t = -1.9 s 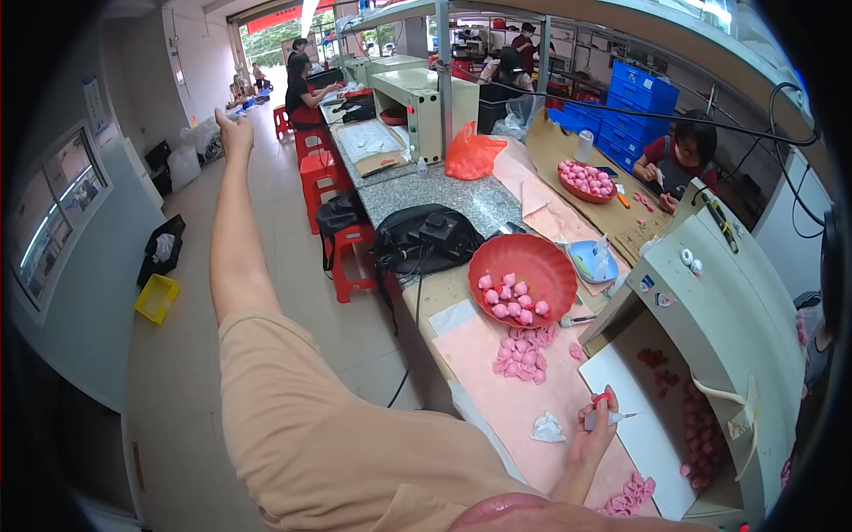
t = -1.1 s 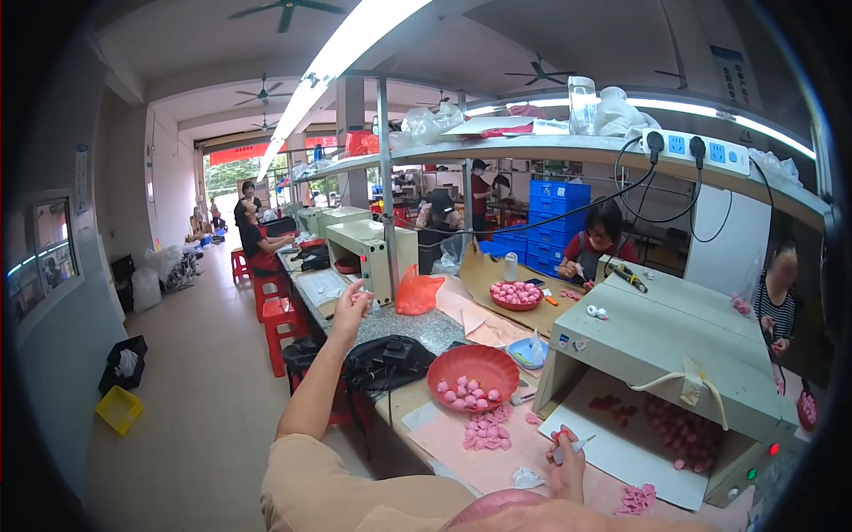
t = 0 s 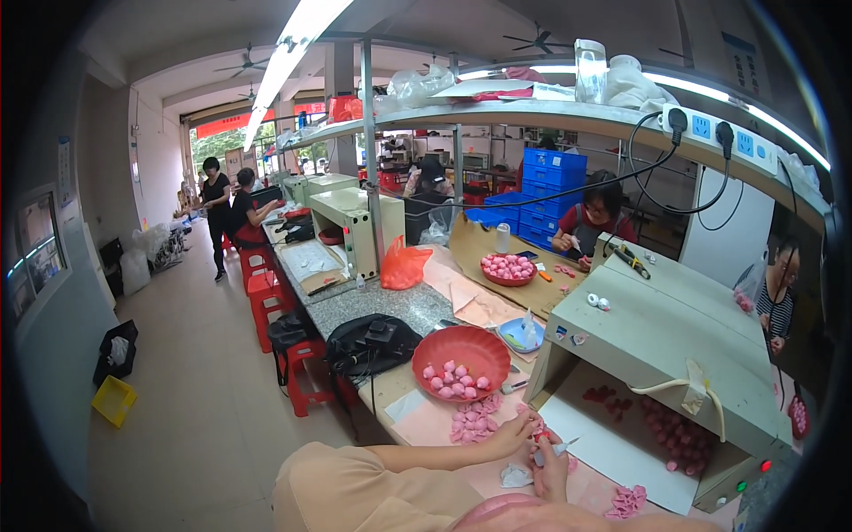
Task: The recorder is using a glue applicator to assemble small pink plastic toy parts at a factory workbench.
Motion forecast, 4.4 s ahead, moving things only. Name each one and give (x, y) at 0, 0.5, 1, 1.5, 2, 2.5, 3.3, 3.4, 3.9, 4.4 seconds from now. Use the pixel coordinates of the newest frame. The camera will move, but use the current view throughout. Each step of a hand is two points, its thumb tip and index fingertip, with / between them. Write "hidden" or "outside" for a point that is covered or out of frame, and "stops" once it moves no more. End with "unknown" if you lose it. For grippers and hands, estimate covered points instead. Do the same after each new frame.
translucent glue bottle with needle tip: (547, 454) (555, 446) (548, 445) (558, 454) (567, 460) (565, 466) stops
pink plastic toy with red feet: (539, 432) (544, 426) (539, 432) (548, 439) (558, 442) (557, 448) (559, 445) (560, 447) (556, 445) (565, 449)
left hand: (535, 424)/(538, 419) (544, 430)/(541, 421) (536, 431)/(533, 423) (542, 436)/(542, 434) (559, 435)/(557, 435) (556, 439)/(555, 442) stops
right hand: (544, 439)/(545, 430) (551, 431)/(551, 427) (537, 436)/(536, 432) (545, 445)/(546, 439) (563, 443)/(559, 441) (561, 453)/(559, 452) stops

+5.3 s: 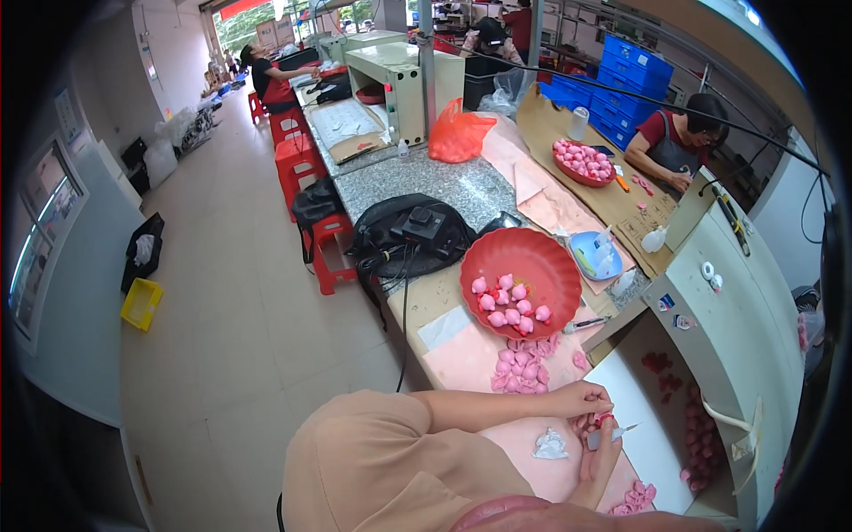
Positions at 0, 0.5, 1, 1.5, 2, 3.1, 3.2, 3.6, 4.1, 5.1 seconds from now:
translucent glue bottle with needle tip: (602, 436) (598, 441) (591, 440) (593, 439) (590, 438) (636, 446) (634, 446) (627, 442) stops
pink plastic toy with red feet: (603, 416) (593, 424) (586, 421) (596, 416) (604, 413) (599, 404) (597, 408) (592, 413) stops
left hand: (609, 407)/(606, 414) (597, 416)/(601, 419) (591, 413)/(595, 420) (596, 414)/(606, 402) (599, 422)/(615, 406) (596, 388)/(604, 402) (594, 393)/(601, 407) stops
right hand: (610, 419)/(604, 420) (599, 423)/(595, 422) (591, 420)/(587, 419) (604, 418)/(597, 414) (612, 419)/(600, 409) (638, 443)/(640, 443) (634, 441)/(639, 442) (623, 433)/(628, 437) stops

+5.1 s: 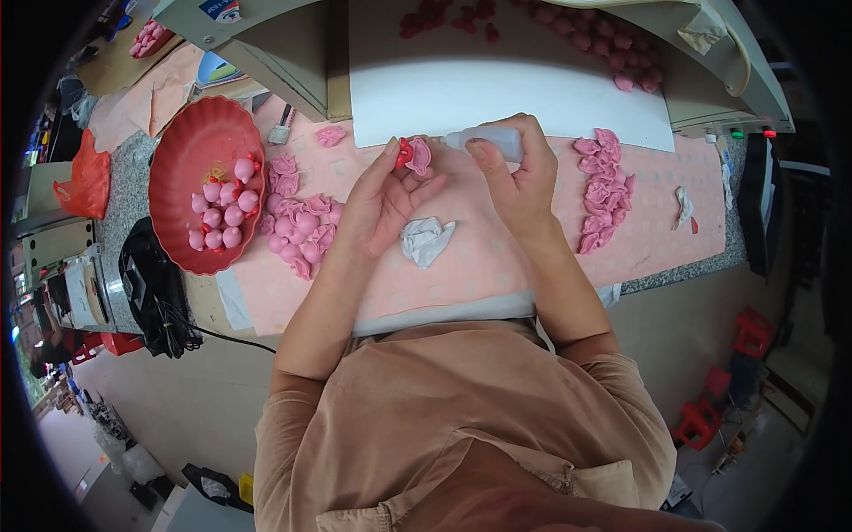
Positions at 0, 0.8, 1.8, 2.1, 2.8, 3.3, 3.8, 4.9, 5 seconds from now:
translucent glue bottle with needle tip: (489, 142) (490, 144) (489, 145) (489, 147) (479, 151) (480, 153) (509, 137) (551, 211) (550, 207)
pink plastic toy with red feet: (415, 156) (416, 145) hidden hidden (406, 135) (411, 134) (412, 133) (425, 129) (434, 132)
left hand: (389, 144)/(419, 142) (391, 146)/(410, 127) unknown
right hand: (466, 144)/(484, 137) (465, 146)/(486, 136) (462, 151)/(484, 136) (460, 150)/(484, 138) (453, 156)/(475, 141) (455, 160)/(472, 145) (495, 136)/(508, 129) (518, 213)/(522, 213) (521, 208)/(525, 216)

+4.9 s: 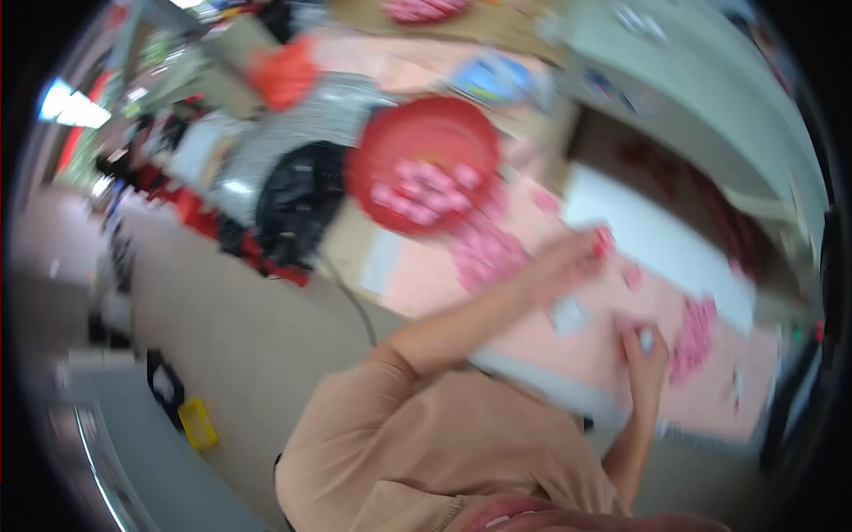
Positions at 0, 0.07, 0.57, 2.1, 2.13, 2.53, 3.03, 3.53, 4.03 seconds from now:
translucent glue bottle with needle tip: (646, 340) (645, 338) (624, 318) (623, 278) (623, 278) (618, 279) (618, 261) (602, 260) (609, 250)
pink plastic toy with red feet: (602, 241) (603, 246) (586, 236) (595, 252) (595, 253) (596, 255) (592, 239) (587, 231) (586, 227)
left hand: (569, 234)/(584, 227) (590, 241)/(605, 232) (573, 232)/(590, 221) (583, 244)/(598, 239) (583, 244)/(597, 238) (586, 252)/(595, 240) (582, 240)/(597, 236) (581, 228)/(597, 236) (578, 227)/(581, 214)
right hand: (624, 332)/(625, 334) (626, 330)/(624, 338) (612, 321)/(621, 307) (599, 272)/(608, 243) (599, 272)/(608, 243) (593, 269)/(602, 241) (593, 247)/(597, 236) (602, 238)/(593, 221) (590, 230)/(591, 216)

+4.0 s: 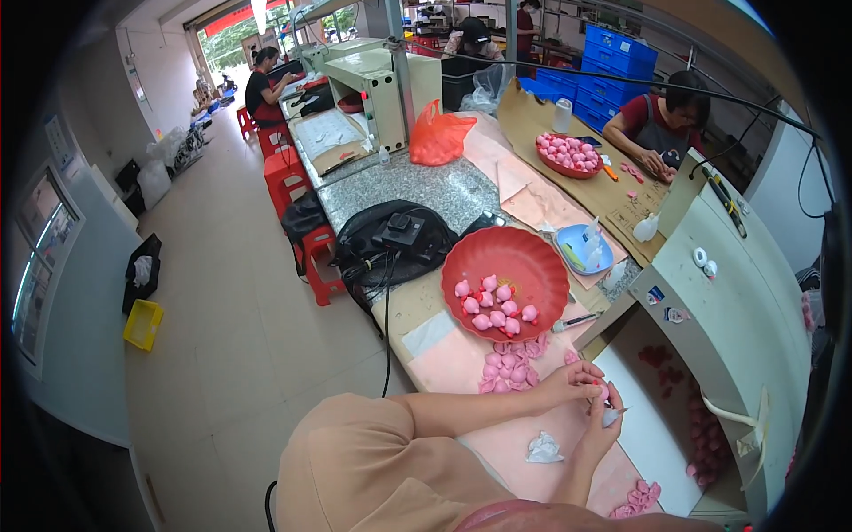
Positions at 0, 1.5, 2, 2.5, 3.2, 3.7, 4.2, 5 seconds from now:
right hand: (604, 395)/(610, 387) (599, 402)/(607, 385) (590, 407)/(603, 398) (592, 402)/(605, 393) (586, 406)/(606, 393) (605, 403)/(602, 396) (600, 404)/(600, 398) (600, 407)/(601, 400)

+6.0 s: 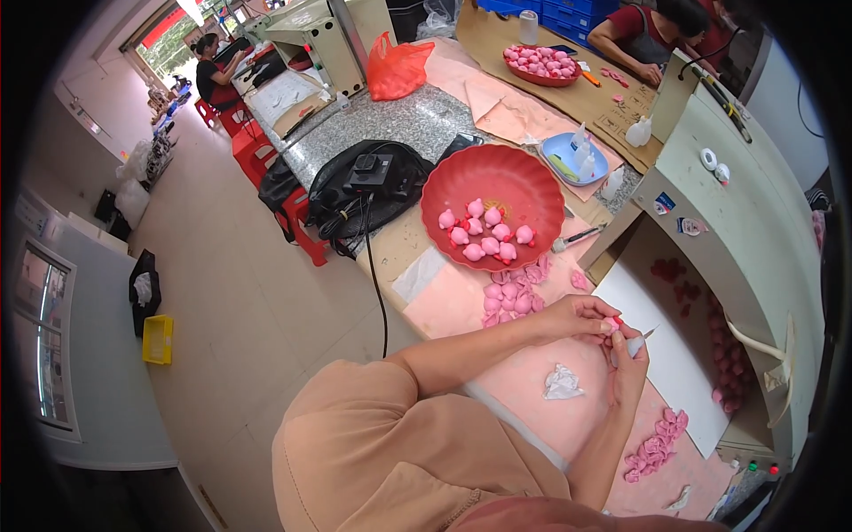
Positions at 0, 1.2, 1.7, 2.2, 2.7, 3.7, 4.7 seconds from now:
left hand: (607, 326)/(616, 316) (600, 320)/(611, 305) (598, 320)/(608, 311) (596, 323)/(606, 313) (596, 321)/(605, 311) (596, 320)/(605, 312) (600, 309)/(607, 313)

